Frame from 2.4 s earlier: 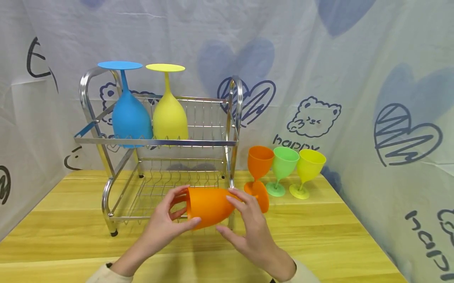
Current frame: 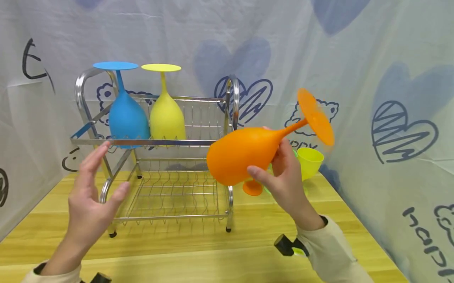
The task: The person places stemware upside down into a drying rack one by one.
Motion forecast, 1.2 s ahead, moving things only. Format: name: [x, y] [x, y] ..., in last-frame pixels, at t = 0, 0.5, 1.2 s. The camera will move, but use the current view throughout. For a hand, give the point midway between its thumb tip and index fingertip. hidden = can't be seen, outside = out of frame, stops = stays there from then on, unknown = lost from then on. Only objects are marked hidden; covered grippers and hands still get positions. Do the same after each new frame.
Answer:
orange plastic goblet: [255, 149] [243, 99] [214, 88]
left hand: [123, 163] [75, 121] [96, 121]
right hand: [252, 146] [241, 102] [213, 87]

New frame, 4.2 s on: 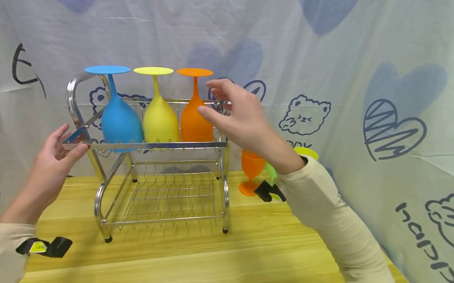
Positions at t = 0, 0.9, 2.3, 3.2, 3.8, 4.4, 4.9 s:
yellow plastic goblet: [309, 154] [309, 154] [298, 169] [268, 179] [239, 194] [216, 209] [211, 217]
left hand: [83, 136] [94, 178] [129, 200] [139, 202] [163, 202] [193, 207] [203, 209]
right hand: [204, 100] [294, 139] [303, 162] [278, 172] [242, 188] [217, 207] [208, 215]

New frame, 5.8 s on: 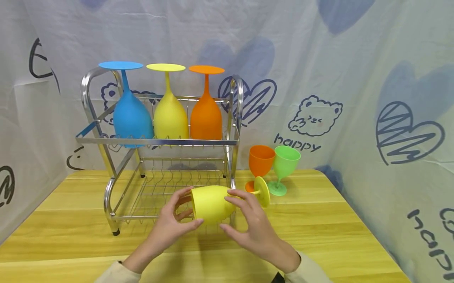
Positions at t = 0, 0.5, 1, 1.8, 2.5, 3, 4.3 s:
yellow plastic goblet: [219, 203] [216, 192] [223, 197] [221, 197] [197, 199] [184, 194] [138, 187]
left hand: [199, 200] [191, 195] [198, 199] [154, 188] [116, 183] stops
right hand: [221, 208] [234, 194] [228, 191] [222, 192] [198, 196] [184, 189] [141, 184]

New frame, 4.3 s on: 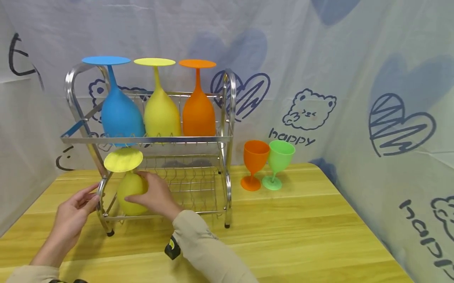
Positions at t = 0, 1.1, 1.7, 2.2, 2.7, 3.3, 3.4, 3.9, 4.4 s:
green plastic goblet: [279, 160] [279, 160] [279, 160] [279, 160] [279, 160] [279, 159] [279, 159] [281, 160] [289, 156]
left hand: [107, 185] [106, 186] [104, 190] [103, 191] [126, 202] [141, 206] [141, 206] [147, 205] [149, 206]
right hand: [134, 183] [151, 177] [183, 194] [258, 160] [291, 148] [284, 154] [283, 155] [281, 157] [289, 152]

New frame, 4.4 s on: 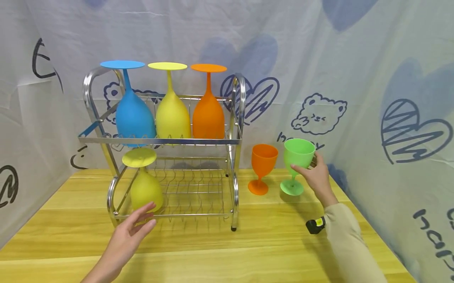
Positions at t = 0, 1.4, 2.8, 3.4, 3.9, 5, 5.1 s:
green plastic goblet: [298, 160] [240, 199] [216, 221] [212, 197] [215, 203] [210, 199] [205, 198]
left hand: [157, 206] [182, 205] [204, 215] [184, 197] [188, 200] [113, 182] [114, 186]
right hand: [297, 156] [238, 198] [214, 220] [227, 204] [223, 193] [210, 193] [205, 193]

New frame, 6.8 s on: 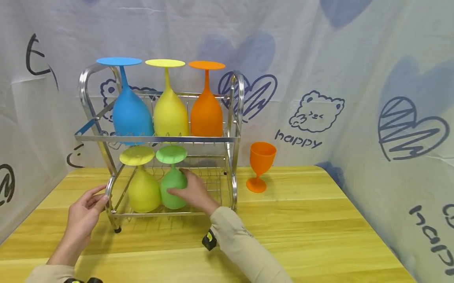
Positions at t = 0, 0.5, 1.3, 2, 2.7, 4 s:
orange plastic goblet: [261, 161] [261, 161] [261, 161] [261, 161] [262, 161] [256, 186]
left hand: [113, 187] [113, 188] [111, 190] [154, 201] [168, 210] [172, 204]
right hand: [175, 177] [182, 175] [251, 162] [265, 154] [262, 159] [257, 182]

